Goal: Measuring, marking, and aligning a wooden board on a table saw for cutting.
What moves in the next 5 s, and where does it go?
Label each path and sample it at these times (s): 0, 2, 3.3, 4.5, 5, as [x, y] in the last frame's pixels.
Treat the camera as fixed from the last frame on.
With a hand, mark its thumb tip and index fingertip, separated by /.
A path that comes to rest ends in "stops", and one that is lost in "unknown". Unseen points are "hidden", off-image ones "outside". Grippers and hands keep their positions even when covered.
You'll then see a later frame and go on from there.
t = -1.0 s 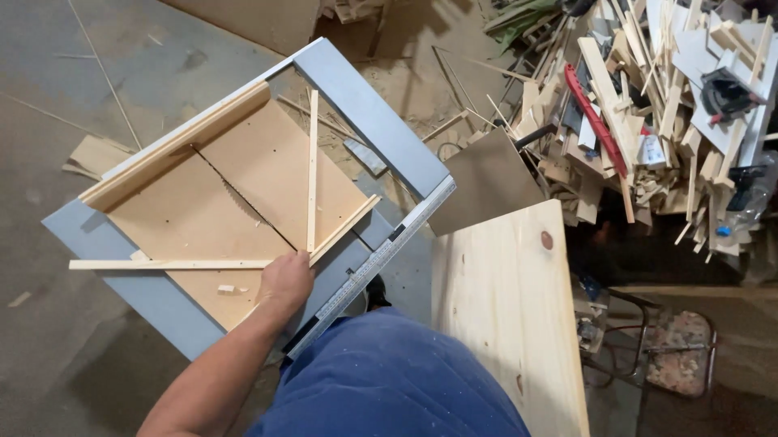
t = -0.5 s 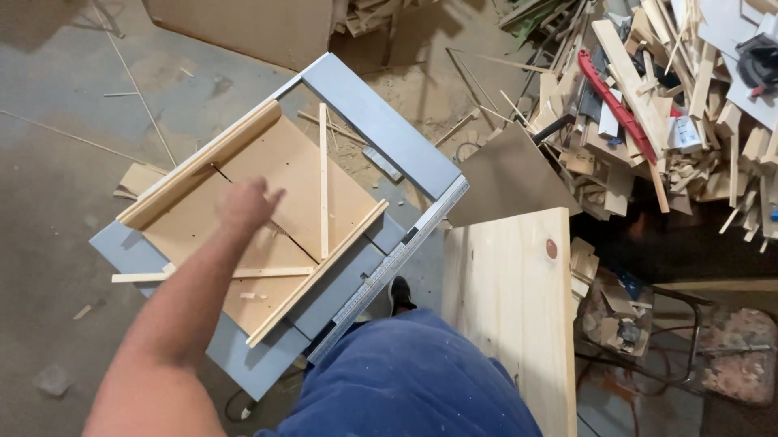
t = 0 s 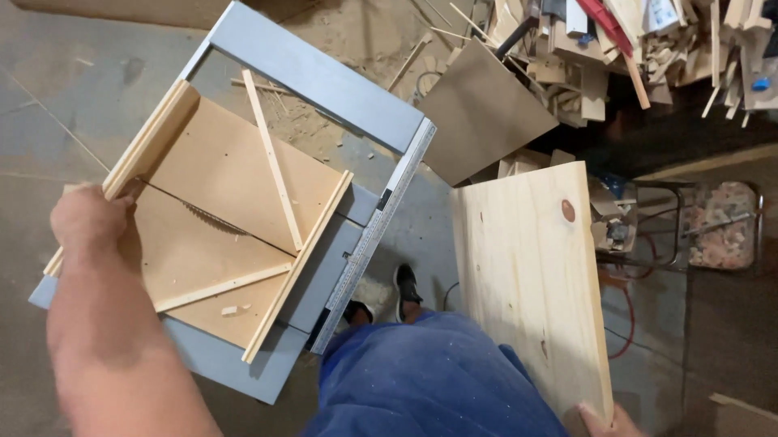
wooden miter sled jig: [207, 218] [619, 237] [645, 149] [632, 154] [625, 147]
wide knotty pine board: [532, 297] outside [625, 340] [629, 332] [579, 281]
left hand: [129, 198]/[106, 211] [642, 258]/[643, 220] [690, 134]/[690, 113] [678, 120]/[675, 113] [577, 148]/[564, 148]
right hand: [579, 402]/[596, 399] outside [640, 377]/[647, 379] [645, 367]/[651, 370] [633, 383]/[640, 362]

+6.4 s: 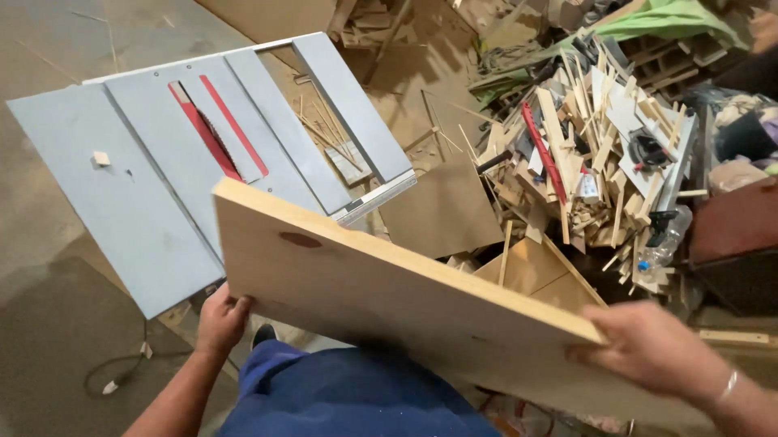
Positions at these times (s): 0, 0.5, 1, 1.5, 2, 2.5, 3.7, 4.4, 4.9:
wide knotty pine board: [444, 322] [320, 163] [327, 126] [355, 91] [358, 90] [358, 94] [365, 99] [356, 93] [338, 63]
right hand: [575, 353]/[576, 355] [362, 48]/[393, 39] [326, 12]/[345, 23] [329, 16]/[339, 27] [334, 29]/[347, 41] [325, 38]/[336, 48] [411, 155]/[400, 173] [402, 137]/[398, 162] [390, 101]/[383, 124]

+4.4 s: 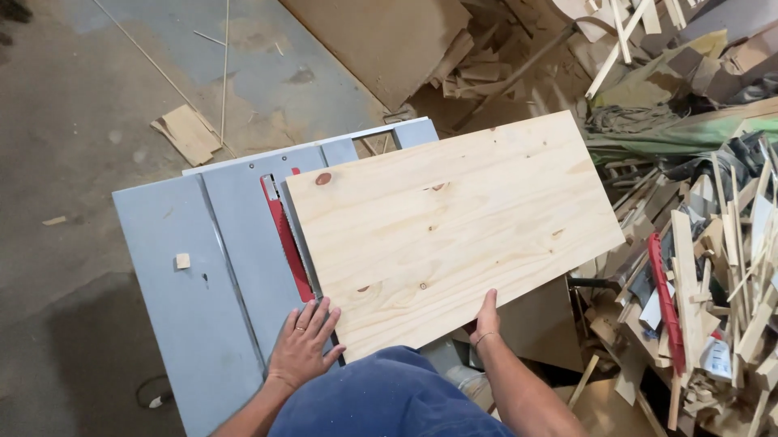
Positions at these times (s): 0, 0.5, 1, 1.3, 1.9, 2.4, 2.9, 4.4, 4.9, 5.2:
wide knotty pine board: [452, 231] [440, 191] [449, 178] [440, 187] [457, 178] [464, 186] [471, 198] [472, 203] [459, 212] [435, 236]
left hand: [345, 347]/[339, 308] [355, 314]/[344, 278] [369, 300]/[356, 267] [379, 298]/[359, 270] [388, 304]/[366, 278] [400, 321]/[374, 295] [410, 335]/[386, 310] [398, 321]/[371, 286] [397, 322]/[364, 289] [396, 323]/[362, 292]
right hand: [494, 289]/[482, 302] [489, 242]/[474, 255] [490, 222]/[480, 245] [524, 210]/[528, 224] [526, 212]/[518, 223] [532, 221]/[532, 228] [538, 232]/[538, 235] [481, 238]/[501, 211] [390, 288]/[384, 237] [388, 288]/[383, 234]

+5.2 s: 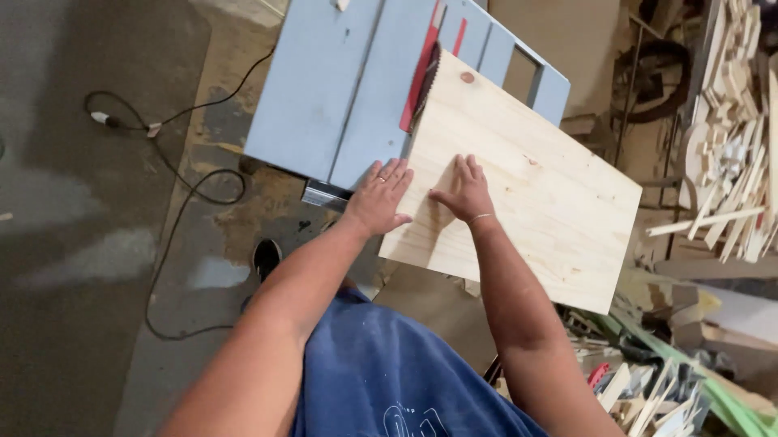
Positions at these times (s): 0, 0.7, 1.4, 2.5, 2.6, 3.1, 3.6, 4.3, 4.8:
wide knotty pine board: [511, 188] [473, 187] [460, 202] [510, 179] [527, 182] [564, 206] [551, 209] [536, 211] [531, 211]
left hand: [410, 224]/[412, 173] [297, 183]/[287, 175] [299, 168]/[298, 157] [263, 181]/[263, 186] [262, 193]/[265, 195] [422, 231]/[405, 200] [424, 228]/[413, 201] [413, 242]/[403, 216] [405, 244]/[395, 218]
right hand: [426, 195]/[459, 156] [419, 196]/[454, 148] [427, 193]/[456, 151] [428, 192]/[464, 146] [430, 190]/[466, 144] [451, 194]/[474, 151] [558, 277]/[545, 290] [548, 285]/[533, 297] [547, 288]/[532, 295]

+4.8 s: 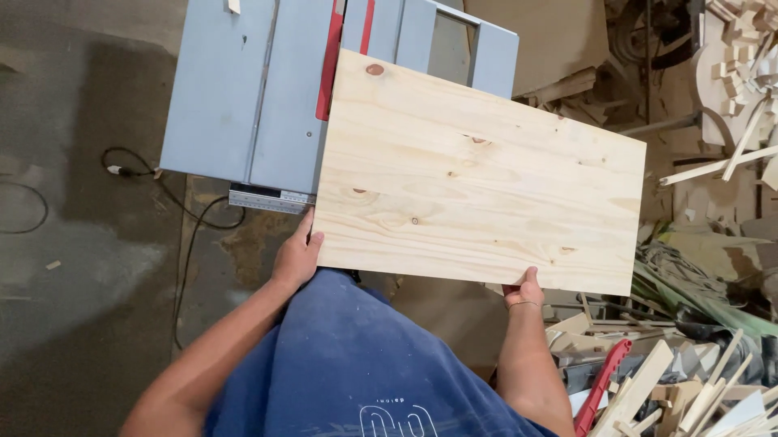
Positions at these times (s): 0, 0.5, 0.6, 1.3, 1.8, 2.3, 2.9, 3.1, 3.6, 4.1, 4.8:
wide knotty pine board: [480, 180] [476, 178] [475, 178] [472, 176] [474, 173] [474, 171] [472, 168] [472, 167] [472, 165] stops
left hand: [319, 232]/[311, 208] [320, 243]/[318, 210] [318, 244]/[317, 212] [311, 272]/[318, 221] [312, 271]/[319, 220] [315, 269]/[322, 218] [315, 265]/[321, 214] [315, 264]/[321, 213] [315, 261]/[322, 211] stops
right hand: [535, 264]/[525, 274] [532, 267]/[522, 272] [532, 269]/[523, 274] [534, 264]/[525, 269] [533, 265]/[524, 269] [532, 258]/[525, 265] [534, 256]/[526, 261] stops

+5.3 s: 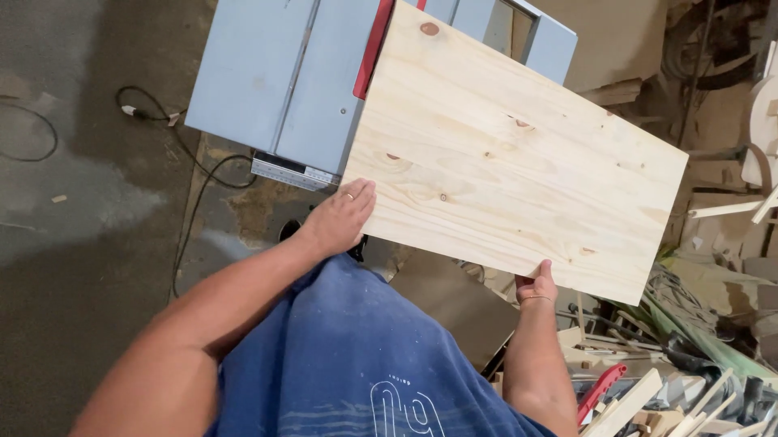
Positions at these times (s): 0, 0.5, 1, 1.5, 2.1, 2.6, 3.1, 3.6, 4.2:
wide knotty pine board: [511, 160] [511, 157] [511, 156] [512, 154] [511, 151] [511, 149] [512, 146] [511, 143] [510, 140]
left hand: [358, 234]/[372, 198] [374, 236]/[390, 199] [376, 234]/[390, 197] [375, 232]/[391, 195] [375, 230]/[391, 191] [377, 227]/[392, 189] [378, 224]/[393, 186] [376, 221]/[392, 182] [377, 217]/[392, 178]
right hand: [550, 265]/[539, 272] [550, 258]/[539, 268] [552, 256]/[540, 263] [551, 257]/[539, 263] [553, 251]/[541, 259] stops

